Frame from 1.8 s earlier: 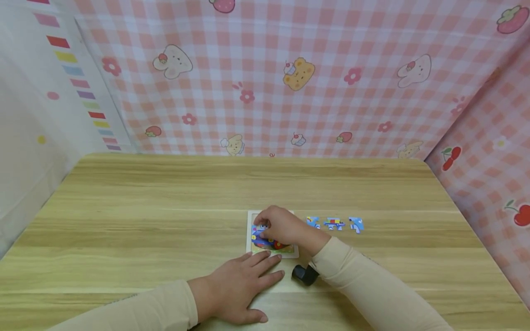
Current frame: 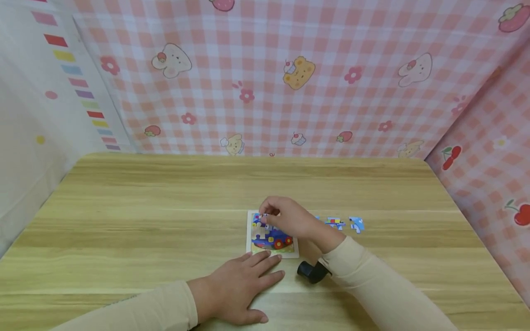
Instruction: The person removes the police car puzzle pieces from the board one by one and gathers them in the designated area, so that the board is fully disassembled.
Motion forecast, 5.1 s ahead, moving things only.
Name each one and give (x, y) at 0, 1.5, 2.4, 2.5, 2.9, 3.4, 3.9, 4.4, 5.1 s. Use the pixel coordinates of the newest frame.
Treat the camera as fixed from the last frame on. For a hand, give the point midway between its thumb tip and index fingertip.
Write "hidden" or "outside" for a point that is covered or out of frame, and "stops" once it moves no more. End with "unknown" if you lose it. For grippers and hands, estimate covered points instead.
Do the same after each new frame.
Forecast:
blue puzzle piece with yellow headlight: (261, 221) (308, 224) (315, 236) (315, 238) (316, 241) stops
right hand: (260, 216) (305, 217) (312, 230) (312, 232) (312, 235) (311, 237) (311, 237) (311, 237) (311, 229)

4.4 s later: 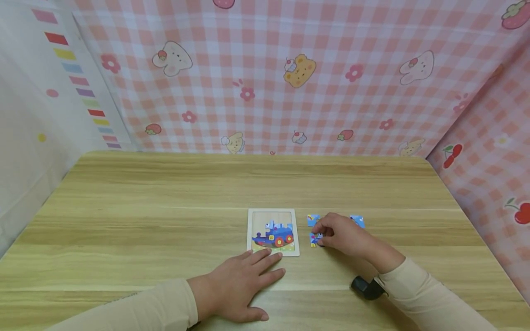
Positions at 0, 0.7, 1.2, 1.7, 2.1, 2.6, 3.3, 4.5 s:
right hand: (311, 235) (312, 227) (300, 219) (285, 217) (275, 219) (271, 222) (270, 223) (271, 218)

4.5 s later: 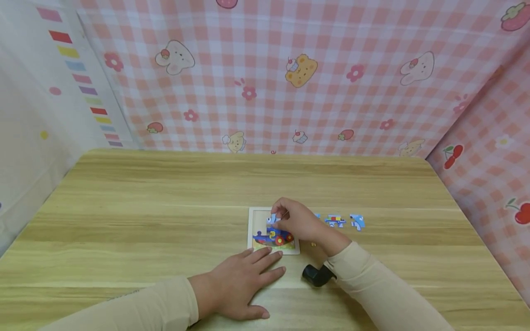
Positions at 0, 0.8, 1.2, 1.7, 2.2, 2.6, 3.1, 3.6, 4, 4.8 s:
blue puzzle piece with cartoon eye: (273, 224) (302, 212) (318, 215) (333, 224) (338, 235) (339, 237) (339, 240) (339, 241) (340, 242) hidden
right hand: (271, 217) (299, 205) (315, 207) (328, 217) (332, 226) (332, 229) (332, 232) (333, 232) (324, 221) (289, 218)

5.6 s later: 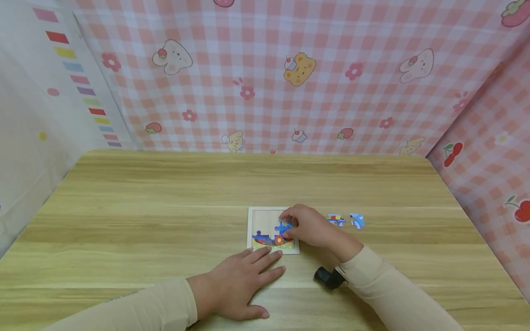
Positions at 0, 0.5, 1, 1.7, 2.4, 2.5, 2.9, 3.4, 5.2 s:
plain blue puzzle piece: (284, 228) (284, 227) (284, 227) (284, 228) (284, 229) (284, 228) (284, 229) (285, 227) (330, 218)
right hand: (280, 224) (279, 226) (280, 224) (280, 222) (281, 221) (281, 221) (281, 221) (282, 219) (325, 210)

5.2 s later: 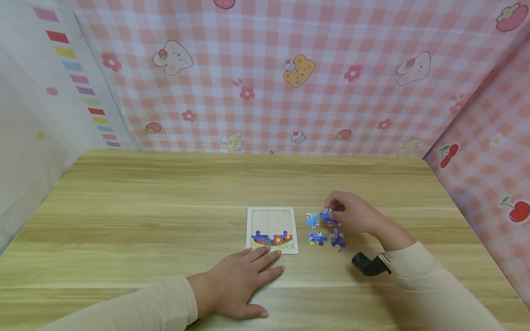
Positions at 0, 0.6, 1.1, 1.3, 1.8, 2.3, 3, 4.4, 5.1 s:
plain blue puzzle piece: (329, 218) (349, 223) (357, 233) (358, 237) (359, 240) (358, 239) (358, 240) hidden (361, 240)
right hand: (324, 210) (343, 216) (349, 227) (350, 231) (351, 235) (349, 236) (348, 235) (284, 218) (264, 230)

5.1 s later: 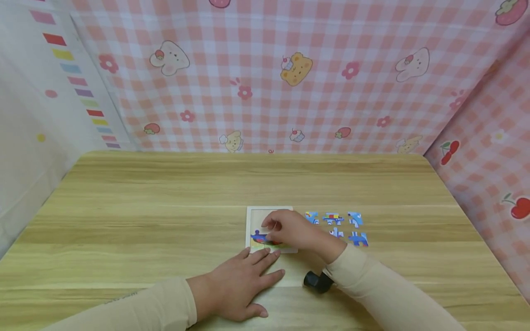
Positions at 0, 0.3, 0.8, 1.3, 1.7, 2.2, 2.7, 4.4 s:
blue, red and yellow corner puzzle piece: (258, 240) (258, 240) (258, 239) (257, 239) (258, 238) (269, 234) (287, 236) (317, 257)
right hand: (264, 229) (259, 231) (256, 233) (256, 232) (258, 230) (269, 225) (287, 226) (313, 247)

